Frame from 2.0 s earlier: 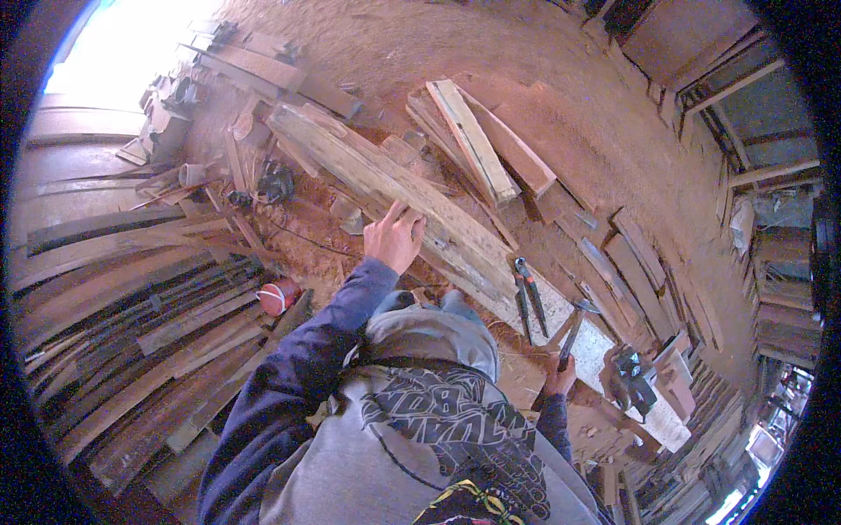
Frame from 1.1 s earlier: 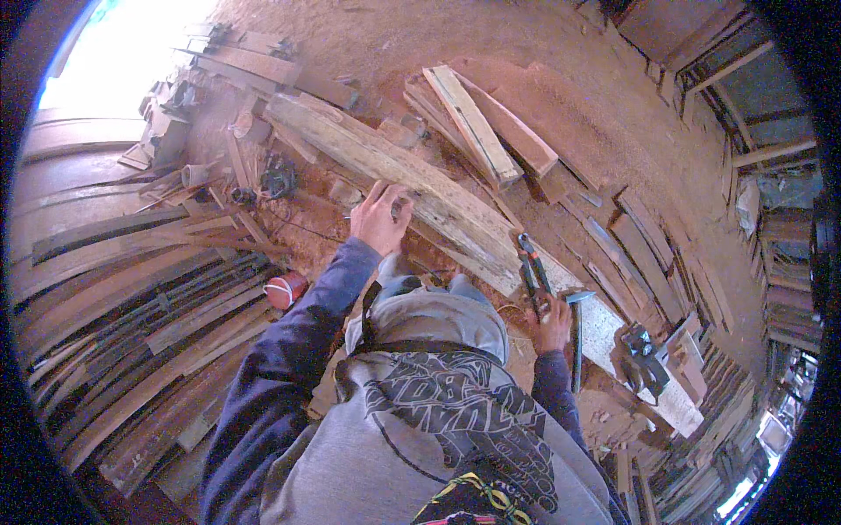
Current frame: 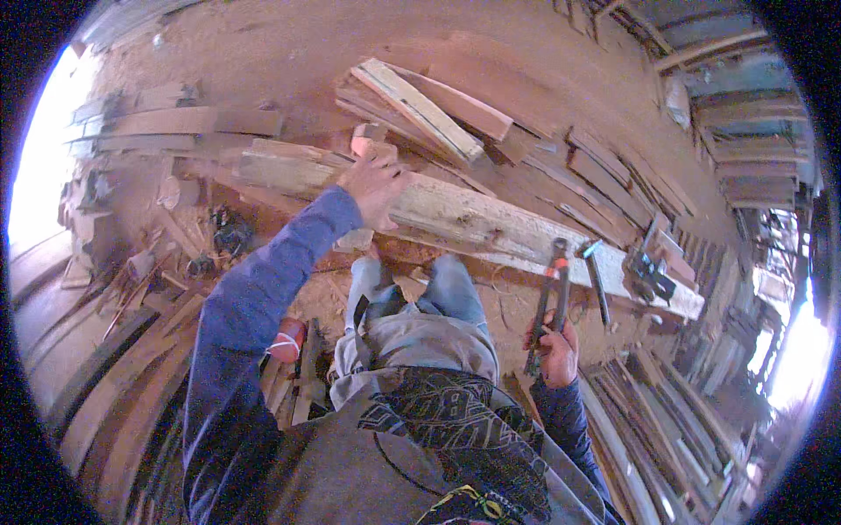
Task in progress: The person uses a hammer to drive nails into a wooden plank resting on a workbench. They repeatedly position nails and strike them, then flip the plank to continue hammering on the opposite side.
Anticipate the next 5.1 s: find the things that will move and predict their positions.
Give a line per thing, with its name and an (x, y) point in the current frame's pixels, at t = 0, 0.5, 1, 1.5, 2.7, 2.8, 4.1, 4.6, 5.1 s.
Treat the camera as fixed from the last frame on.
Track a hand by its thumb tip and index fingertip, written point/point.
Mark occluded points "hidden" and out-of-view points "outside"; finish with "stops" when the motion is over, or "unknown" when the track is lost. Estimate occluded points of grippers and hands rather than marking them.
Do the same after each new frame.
pincers with black and orange handles: (553, 291) (523, 292) (520, 245) (522, 217) (537, 212) (538, 213) (546, 239) (526, 257) (525, 240)
thick weathered wooden plank: (420, 210) (426, 208) (367, 194) (380, 174) (392, 170) (391, 172) (379, 197) (381, 198) (385, 194)
left hand: (392, 221)/(411, 173) (399, 228)/(409, 181) (272, 146)/(243, 149) (286, 132)/(258, 140) (287, 123)/(263, 135) (285, 123)/(262, 136) (268, 145)/(246, 153) stops
right hand: (546, 340)/(548, 320) (528, 341)/(524, 323) (542, 287)/(539, 269) (527, 242)/(542, 237) (544, 248)/(547, 230) (546, 249)/(547, 232) (547, 267)/(555, 254) (513, 296)/(535, 297) (537, 274)/(529, 263)

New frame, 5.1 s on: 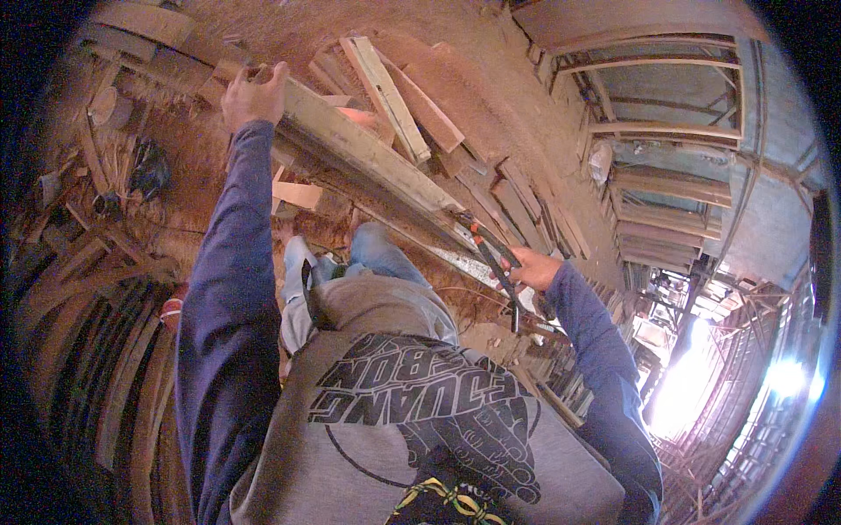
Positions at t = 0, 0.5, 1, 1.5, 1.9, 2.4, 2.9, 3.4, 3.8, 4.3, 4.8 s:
hammer: (515, 310) (515, 310) (515, 310) (515, 310) (515, 310) (515, 310) (515, 310) (515, 310) (515, 310) (515, 310) (525, 279)
pincers with black and orange handles: (489, 245) (478, 253) (402, 257) (336, 300) (322, 280) (335, 274) (424, 241) (531, 281) (511, 263) stops
thick weathered wooden plank: (374, 168) (370, 174) (353, 152) (353, 152) (353, 152) (353, 152) (353, 152) (353, 152) (353, 152) (394, 175) (392, 182)
left hand: (285, 65)/(243, 73) (270, 70)/(238, 75) (365, 223)/(370, 199) (300, 273)/(299, 261) (253, 354)/(255, 357) (264, 320)/(267, 327) (228, 257)/(221, 262) (275, 135)/(254, 114) (292, 101)/(232, 65) (262, 78)/(218, 70) (242, 71)/(212, 72)
right hand: (505, 276)/(497, 266) (482, 280)/(500, 276) (432, 275)/(433, 259) (408, 275)/(411, 257) (390, 250)/(381, 235) (398, 254)/(393, 240) (428, 266)/(434, 262) (504, 285)/(502, 288) (479, 275)/(487, 273) (510, 294)/(525, 292) (510, 303)/(514, 302)

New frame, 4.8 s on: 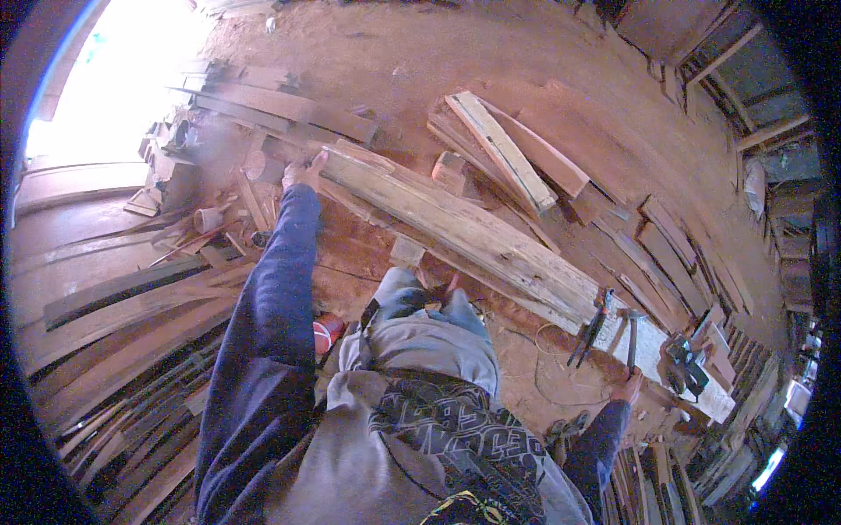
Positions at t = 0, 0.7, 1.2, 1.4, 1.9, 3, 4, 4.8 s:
hammer: (632, 341) (548, 292) (469, 252) (486, 268) (317, 169) (547, 322) (618, 347) (517, 275)
thick weathered wooden plank: (460, 234) (460, 227) (434, 215) (429, 211) (438, 226) (465, 231) (492, 260) (498, 254)
left hand: (324, 155)/(309, 155) (324, 157)/(314, 160) (326, 164)/(331, 164) (333, 166)/(337, 167) (325, 166)/(338, 169) (331, 180)/(317, 160) (369, 203)/(365, 177) (413, 243)/(433, 203)
right hand: (625, 369)/(632, 369) (570, 334)/(580, 320) (518, 307)/(535, 295) (537, 322)/(553, 313) (374, 201)/(396, 191) (543, 365)/(558, 358) (587, 355)/(587, 364) (524, 318)/(531, 305)

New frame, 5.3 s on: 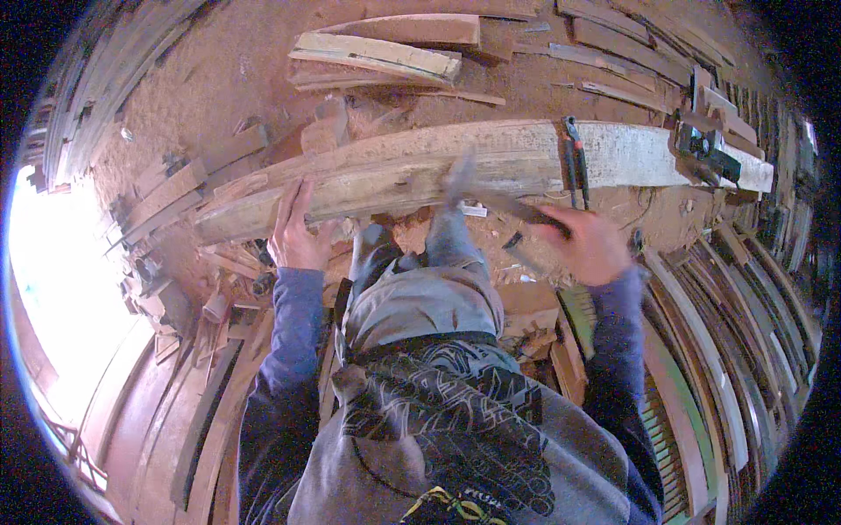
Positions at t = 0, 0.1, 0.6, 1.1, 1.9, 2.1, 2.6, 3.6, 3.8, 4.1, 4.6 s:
hammer: (497, 201) (423, 205) (616, 164) (596, 150) (635, 201) (622, 182) (620, 144) (580, 153) (549, 166) (420, 160) (509, 158)
thick weathered wooden plank: (388, 181) (391, 177) (393, 176) (425, 179) (453, 150) (451, 148) (426, 146) (445, 169) (435, 170) stops
left hand: (330, 225)/(307, 181) (329, 224)/(307, 180) (332, 224)/(306, 180) (322, 220)/(305, 176) (395, 140)/(386, 111) (331, 145)/(307, 126) (277, 196)/(256, 191) (312, 229)/(289, 221) (313, 242)/(295, 234) (320, 257)/(306, 249) (331, 294)/(326, 291)
right hand: (540, 233)/(546, 211) (479, 235)/(486, 211) (592, 200)/(607, 199) (578, 173)/(600, 178) (606, 208)/(607, 212) (590, 196)/(593, 203) (588, 159)/(592, 159) (573, 194)/(585, 189) (562, 198)/(571, 191) (449, 180)/(463, 161) (527, 182)/(539, 173)

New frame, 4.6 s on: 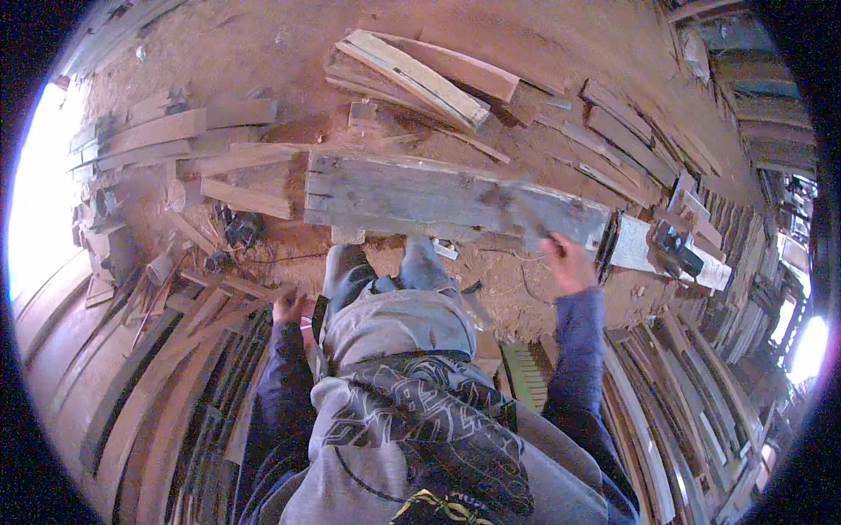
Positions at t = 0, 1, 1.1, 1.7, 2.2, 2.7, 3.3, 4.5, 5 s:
hammer: (526, 215) (532, 215) (476, 203) (545, 227) (510, 220) (488, 221) (459, 227) (398, 171) (407, 168)
left hand: (301, 293)/(295, 288) (323, 217)/(296, 194) (322, 217)/(295, 195) (325, 216)/(295, 196) (323, 215)/(295, 195) (323, 214)/(294, 195) (328, 214)/(297, 194) (312, 309)/(309, 305) (311, 311)/(310, 304)
right hand: (538, 240)/(545, 235) (551, 240)/(559, 231) (504, 234)/(513, 224) (530, 255)/(533, 251) (489, 252)/(490, 244) (478, 256)/(478, 251) (462, 265)/(466, 254) (411, 202)/(429, 179) (396, 212)/(416, 192)

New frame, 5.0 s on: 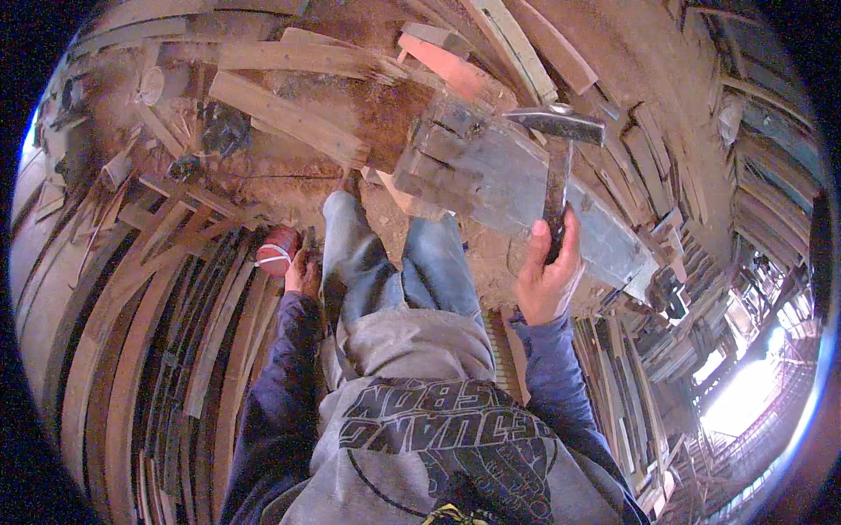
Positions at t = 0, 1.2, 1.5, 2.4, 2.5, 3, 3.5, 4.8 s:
hammer: (557, 173) (602, 261) (552, 239) (584, 262) (609, 277) (657, 280) (649, 271) (691, 341)
long thin metal nail punch: hidden (369, 238) (553, 187) (604, 197) (606, 205) (613, 204) (607, 201) (592, 188)
left hand: (311, 261)/(308, 250) (363, 223)/(362, 206) (557, 183)/(557, 168) (605, 206)/(606, 199) (609, 214)/(609, 207) (610, 217)/(607, 213) (606, 212)/(601, 209) (589, 198)/(586, 192)
right hand: (531, 222)/(551, 201) (588, 290)/(585, 286) (545, 278)/(544, 268) (571, 294)/(563, 287) (587, 303)/(586, 293) (629, 314)/(647, 295) (629, 309)/(645, 290) (652, 331)/(660, 315)

